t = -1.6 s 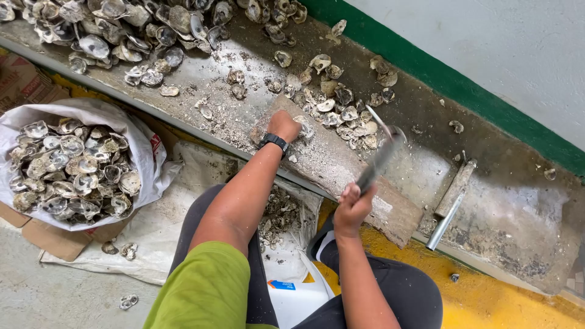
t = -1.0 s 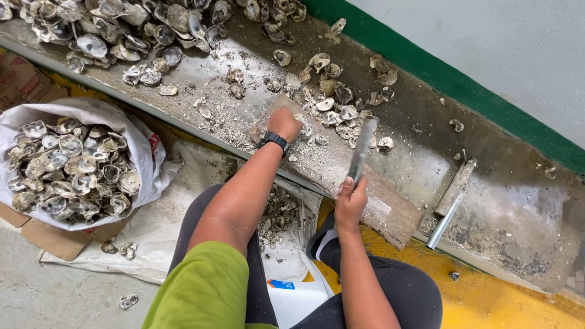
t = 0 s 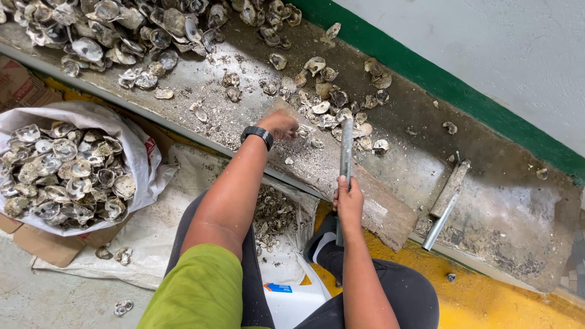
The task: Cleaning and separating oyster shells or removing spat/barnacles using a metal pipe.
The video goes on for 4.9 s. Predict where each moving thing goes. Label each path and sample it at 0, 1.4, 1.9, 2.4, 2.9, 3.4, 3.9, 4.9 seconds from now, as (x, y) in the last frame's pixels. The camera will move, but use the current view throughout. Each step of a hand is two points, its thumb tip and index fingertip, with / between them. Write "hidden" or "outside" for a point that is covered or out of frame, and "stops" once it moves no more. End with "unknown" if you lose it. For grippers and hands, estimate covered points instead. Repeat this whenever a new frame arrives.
metal pipe with spike: (345, 178) (325, 172) (326, 170) (333, 185) (333, 190) (331, 170) (345, 176) (353, 167)
left hand: (296, 128)/(297, 126) (297, 130)/(285, 121) (296, 133)/(285, 128) (297, 132)/(285, 130) (301, 130)/(295, 128) (299, 127)/(294, 127) (298, 116)/(302, 113) (297, 121)/(288, 120)
right hand: (341, 176)/(336, 182) (322, 184)/(329, 186) (325, 188)/(333, 191) (329, 183)/(326, 186) (331, 184)/(322, 190) (327, 180)/(332, 182) (340, 175)/(338, 176) (342, 183)/(346, 174)

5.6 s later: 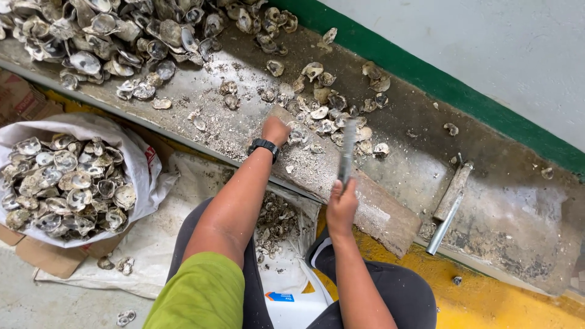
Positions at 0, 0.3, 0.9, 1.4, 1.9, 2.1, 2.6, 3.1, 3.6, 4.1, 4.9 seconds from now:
metal pipe with spike: (346, 163) (322, 169) (366, 168) (347, 165) (329, 186) (328, 188) (376, 193) (430, 209) (359, 193) (354, 204) (339, 190)
pearly oyster shell: (297, 136) (296, 137) (297, 134) (294, 137) (281, 107) (229, 109) (66, 197) hidden hidden hidden hidden
gray-tan oyster shell: hidden hidden hidden hidden hidden hidden hidden (340, 112) (323, 119) (289, 119) (299, 150)
left hand: (290, 128)/(282, 130) (291, 130)/(282, 131) (289, 128)/(282, 130) (290, 130)/(283, 134) (285, 103)/(283, 104) (231, 107)/(227, 117) (79, 198)/(53, 196) (338, 127)/(340, 123) (321, 120)/(320, 127) (286, 118)/(288, 121) (291, 144)/(288, 142)
right hand: (338, 181)/(337, 183) (320, 183)/(324, 189) (348, 186)/(347, 180) (338, 177)/(336, 178) (324, 181)/(325, 187) (324, 182)/(324, 189) (383, 182)/(367, 188) (440, 197)/(428, 199) (356, 187)/(353, 182) (351, 196)/(348, 200) (330, 198)/(335, 193)

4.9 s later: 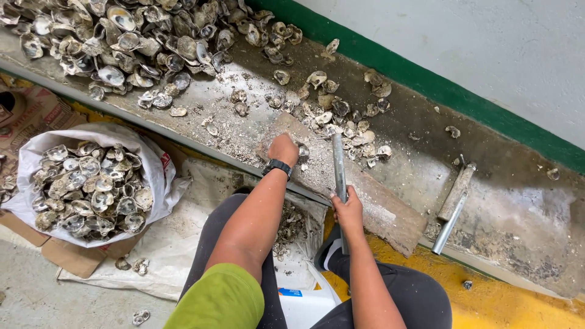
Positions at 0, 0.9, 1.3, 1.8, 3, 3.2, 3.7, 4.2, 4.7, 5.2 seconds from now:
metal pipe with spike: (341, 187) (325, 186) (334, 172) (371, 180) (402, 182) (400, 180) (384, 175) (340, 178) (359, 168) (367, 177)
gray-tan oyster shell: (301, 151) (304, 153) (305, 150) (302, 129) hidden hidden hidden hidden hidden hidden
dark oyster shell: (340, 108) (340, 108) (340, 108) (340, 108) (340, 107) (337, 108) (294, 156) (301, 154) (303, 153) (304, 144)
left hand: (293, 144)/(290, 143) (295, 144)/(291, 144) (298, 144)/(295, 140) (299, 133)/(301, 127) (332, 109)/(346, 99) (336, 116)/(343, 109) (292, 146)/(288, 148) (292, 147)/(285, 148) (294, 146)/(288, 147) (299, 141)/(293, 140)
right hand: (332, 195)/(337, 190) (323, 196)/(334, 197) (333, 189)/(339, 192) (365, 174)/(361, 179) (404, 173)/(396, 170) (401, 169)/(394, 167) (374, 174)/(375, 173) (338, 191)/(342, 194) (348, 186)/(348, 188) (362, 174)/(357, 179)

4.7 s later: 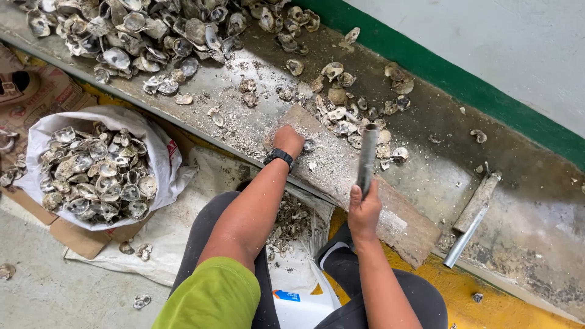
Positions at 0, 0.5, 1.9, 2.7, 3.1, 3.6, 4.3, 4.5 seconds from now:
metal pipe with spike: (366, 166) (374, 176) (388, 184) (378, 184) (361, 185) (341, 171) (340, 170) (390, 180)
brown and white oyster shell: (337, 96) (337, 96) (332, 89) (324, 134) (308, 132) (310, 139) stops
left hand: (300, 137)/(293, 138) (306, 132)/(299, 131) (330, 92)/(333, 86) (317, 119)/(326, 125) (302, 131)/(301, 125) (300, 132)/(299, 129) (301, 133)/(299, 133) (302, 135)/(300, 135)
right hand: (351, 185)/(352, 186) (368, 172)/(363, 178) (391, 171)/(381, 175) (378, 173)/(369, 178) (355, 179)/(354, 184) (335, 184)/(341, 187) (338, 184)/(344, 187) (363, 187)/(363, 178)

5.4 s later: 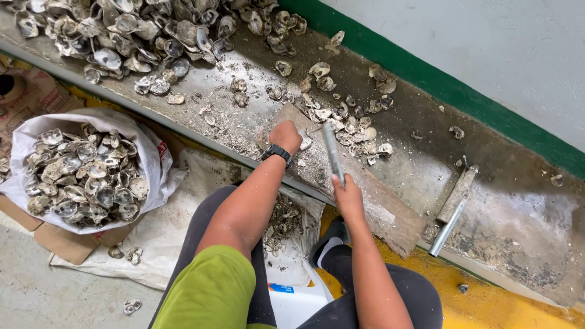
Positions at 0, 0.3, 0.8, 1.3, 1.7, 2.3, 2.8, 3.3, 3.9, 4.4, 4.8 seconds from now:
metal pipe with spike: (335, 163) (359, 176) (355, 175) (356, 176) (355, 177) (358, 179) (376, 176) (389, 181) (382, 180) (351, 180) (333, 164)
brown and white oyster shell: (303, 141) (311, 131) (315, 122) (299, 107) (292, 113) (61, 187) hidden hidden hidden hidden hidden
small gray oyster shell: (326, 83) (326, 83) (326, 83) (326, 83) (326, 83) (326, 83) (326, 83) (331, 79) (309, 93) (302, 145) (296, 140)
left hand: (294, 135)/(292, 134) (307, 131)/(304, 124) (315, 121)/(318, 119) (305, 117)/(303, 110) (290, 123)/(292, 129) (72, 196)/(65, 197) (276, 134)/(271, 123) (324, 86)/(335, 77) (316, 98)/(315, 98) (301, 145)/(300, 138) (292, 137)/(291, 135)
right hand: (333, 177)/(339, 184) (357, 168)/(351, 178) (352, 168)/(348, 177) (351, 168)/(349, 177) (349, 169)/(348, 177) (357, 169)/(349, 176) (380, 167)/(369, 173) (395, 170)/(384, 176) (386, 170)/(377, 174) (347, 171)/(344, 179) (330, 174)/(336, 179)

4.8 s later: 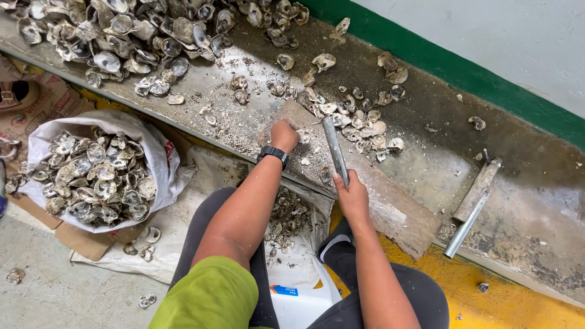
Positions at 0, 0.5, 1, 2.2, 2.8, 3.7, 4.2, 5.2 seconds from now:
metal pipe with spike: (338, 163) (362, 155) (329, 165) (341, 160) (354, 154) (332, 180) (346, 181) (373, 174)
small gray oyster shell: (301, 137) (304, 138) (306, 139) (302, 137) (302, 138) (303, 135) (304, 115) (124, 179)
left hand: (297, 134)/(296, 132) (298, 132)/(293, 128) (303, 133)/(283, 123) (298, 136)/(300, 133) (291, 130)/(292, 126) (292, 131)/(293, 124) (305, 128)/(313, 114) (136, 189)/(114, 179)
right hand: (335, 174)/(342, 179) (345, 177)/(347, 178) (327, 180)/(337, 183) (337, 172)/(345, 178) (340, 173)/(343, 168) (327, 176)/(331, 180) (337, 172)/(337, 174) (371, 164)/(366, 166)

